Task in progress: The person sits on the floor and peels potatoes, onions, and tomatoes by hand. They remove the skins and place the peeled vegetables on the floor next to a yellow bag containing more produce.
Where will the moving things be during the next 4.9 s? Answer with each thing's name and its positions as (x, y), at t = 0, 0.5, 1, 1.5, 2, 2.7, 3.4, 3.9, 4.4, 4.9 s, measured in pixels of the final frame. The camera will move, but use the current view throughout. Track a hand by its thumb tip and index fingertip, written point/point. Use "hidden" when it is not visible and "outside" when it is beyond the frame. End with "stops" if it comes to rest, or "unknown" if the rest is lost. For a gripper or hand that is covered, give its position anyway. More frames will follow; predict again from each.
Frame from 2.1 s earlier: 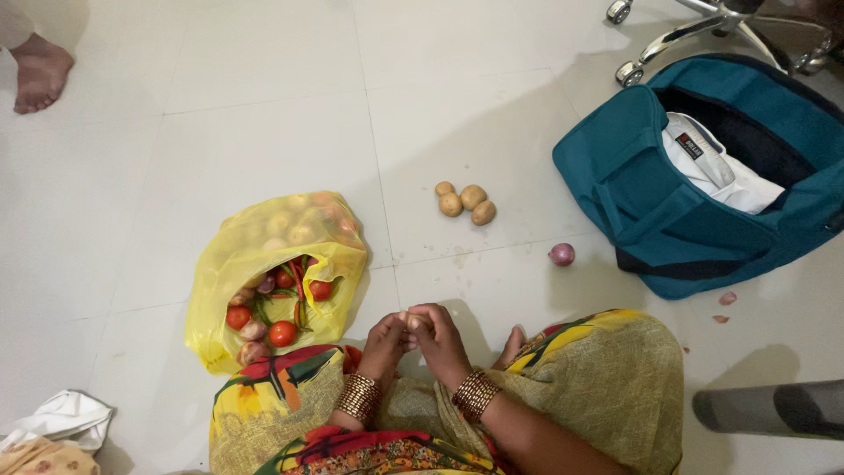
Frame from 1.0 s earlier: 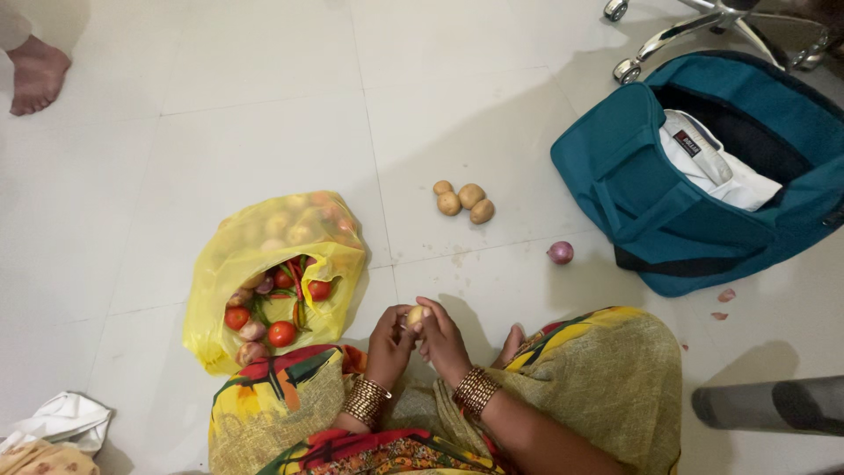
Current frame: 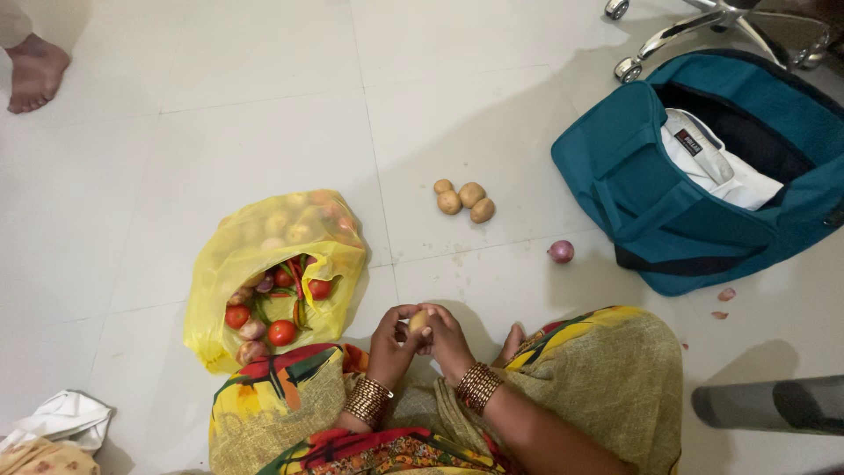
left hand: (427, 332)/(418, 312) (398, 313)/(404, 313) (418, 326)/(414, 313) (415, 325)/(414, 318) (408, 317)/(414, 322) (416, 326)/(412, 308) (417, 325)/(413, 311) (418, 331)/(411, 308) (402, 318)/(405, 311) (419, 336)/(423, 318)
right hand: (432, 310)/(418, 308) (411, 329)/(418, 306) (429, 312)/(419, 316) (426, 314)/(416, 313) (416, 321)/(415, 302) (425, 313)/(417, 309) (425, 312)/(419, 308) (430, 313)/(420, 308) (415, 322)/(418, 305) (431, 316)/(418, 322)

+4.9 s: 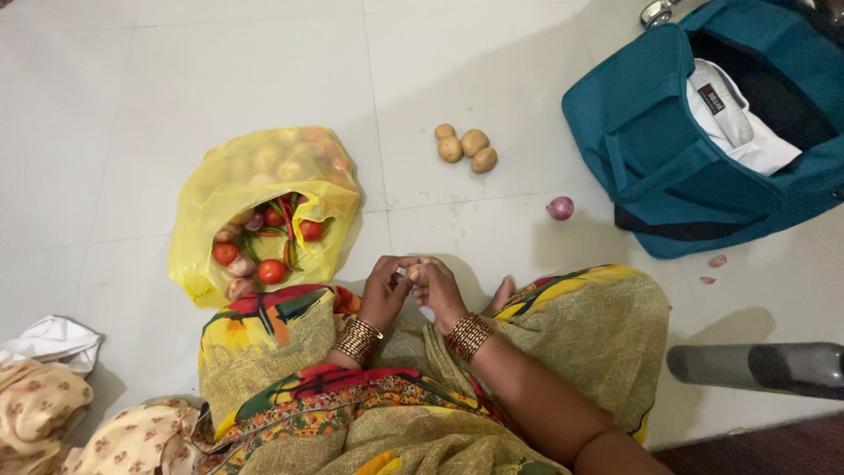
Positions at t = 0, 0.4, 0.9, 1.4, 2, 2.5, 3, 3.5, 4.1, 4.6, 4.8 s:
small tan potato: (415, 272) (413, 268) (416, 278) (424, 226) (459, 167) stops
red onion: hidden hidden hidden (277, 187) (277, 187) (277, 187) (292, 218) (318, 228) (409, 273) (415, 271) (409, 267)
left hand: (411, 280)/(416, 262) (402, 270)/(408, 259) (409, 279)/(407, 263) (247, 235)/(242, 237) (276, 240)/(268, 239) (273, 213)/(271, 194) (311, 233)/(283, 208) (321, 233)/(318, 231) (403, 260)/(408, 276) (411, 269)/(409, 260) (391, 259)/(414, 280)
right hand: (424, 262)/(411, 267) (417, 272)/(415, 243) (419, 265)/(414, 264) (416, 227)/(428, 214) (451, 173)/(446, 153) (408, 208)/(406, 187) (378, 305)/(373, 290) (397, 304)/(395, 282) (410, 267)/(411, 253) (424, 256)/(414, 258) (405, 268)/(408, 253)

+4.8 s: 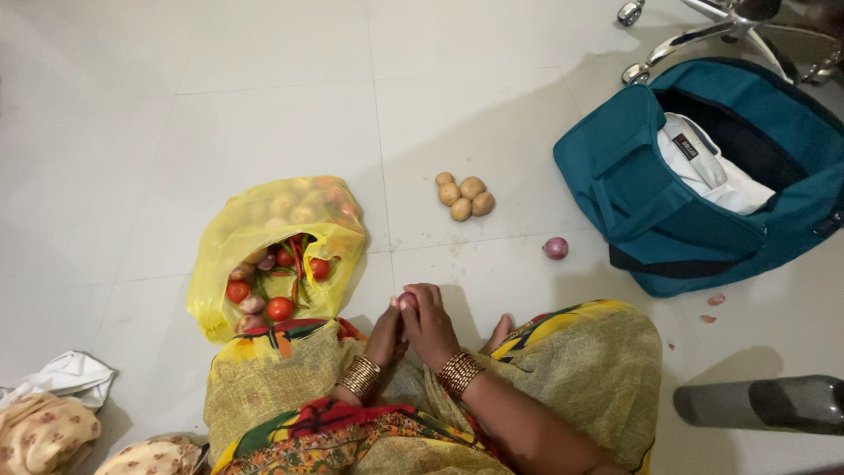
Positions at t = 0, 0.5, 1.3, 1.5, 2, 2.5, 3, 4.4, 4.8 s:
left hand: (392, 297)/(415, 317) (421, 316)/(416, 292) (422, 315)/(414, 288) (408, 300)/(408, 289) (414, 306)/(408, 292) (398, 294)/(412, 294) (420, 314)/(414, 285) (386, 291)/(399, 306) (415, 311)/(406, 288)
right hand: (405, 304)/(408, 290) (431, 290)/(415, 293) (434, 289)/(415, 289) (416, 293)/(413, 287) (421, 293)/(410, 290) (412, 295)/(408, 284) (425, 286)/(411, 284) (399, 307)/(394, 289) (422, 290)/(410, 288)

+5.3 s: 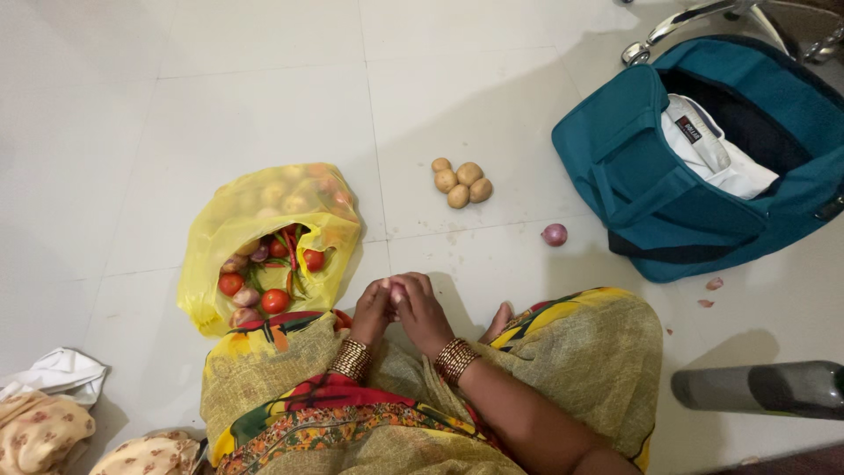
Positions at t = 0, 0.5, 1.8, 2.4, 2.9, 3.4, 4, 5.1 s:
red onion: (396, 292) (407, 290) (391, 281) (413, 289) (400, 289) (406, 287) stops
left hand: (385, 280)/(399, 284) (403, 290)/(403, 285) (375, 274)/(390, 268) (417, 305)/(408, 276) (387, 282)/(401, 290) (405, 294)/(402, 287) (415, 304)/(407, 280) (409, 296)/(402, 279)
right hand: (398, 294)/(394, 279) (414, 282)/(407, 279) (394, 294)/(403, 273) (428, 275)/(413, 279) (397, 287)/(399, 266) (412, 281)/(405, 272) (420, 281)/(411, 274) (414, 280)/(411, 267)

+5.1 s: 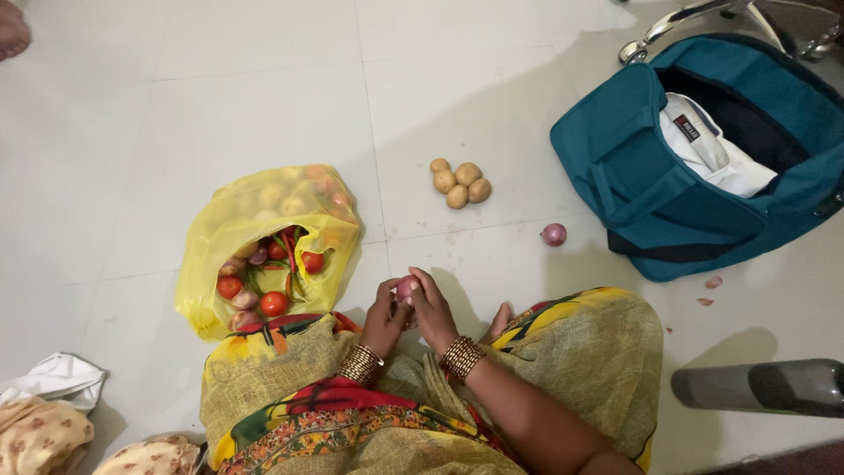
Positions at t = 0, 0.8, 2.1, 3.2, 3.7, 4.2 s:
left hand: (409, 298)/(402, 281) (410, 302)/(405, 286) (391, 283)/(405, 300) (417, 303)/(405, 280) (392, 288)/(405, 303) (407, 304)/(400, 282)
right hand: (414, 281)/(410, 269) (416, 284)/(410, 274) (405, 292)/(402, 274) (424, 280)/(410, 277) (399, 294)/(400, 275) (411, 285)/(407, 274)

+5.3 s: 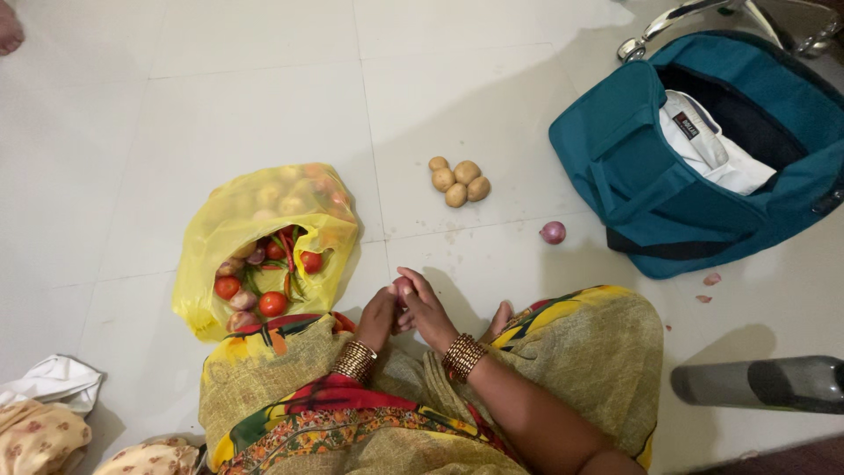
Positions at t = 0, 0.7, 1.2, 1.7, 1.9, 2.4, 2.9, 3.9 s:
red onion: (402, 288) (405, 288) (405, 292) (400, 289) (384, 300) (411, 292) (399, 295) (508, 227)
left hand: (391, 288)/(407, 296) (401, 296)/(399, 288) (398, 295)/(402, 290) (391, 289)/(397, 287) (368, 282)/(388, 300) (417, 308)/(407, 282) (385, 284)/(396, 304) (410, 304)/(410, 306)
right hand: (406, 288)/(401, 272) (407, 289)/(403, 272) (404, 297)/(401, 280) (403, 295)/(398, 274) (390, 312)/(379, 278) (423, 282)/(409, 279) (392, 305)/(393, 277) (495, 240)/(500, 231)

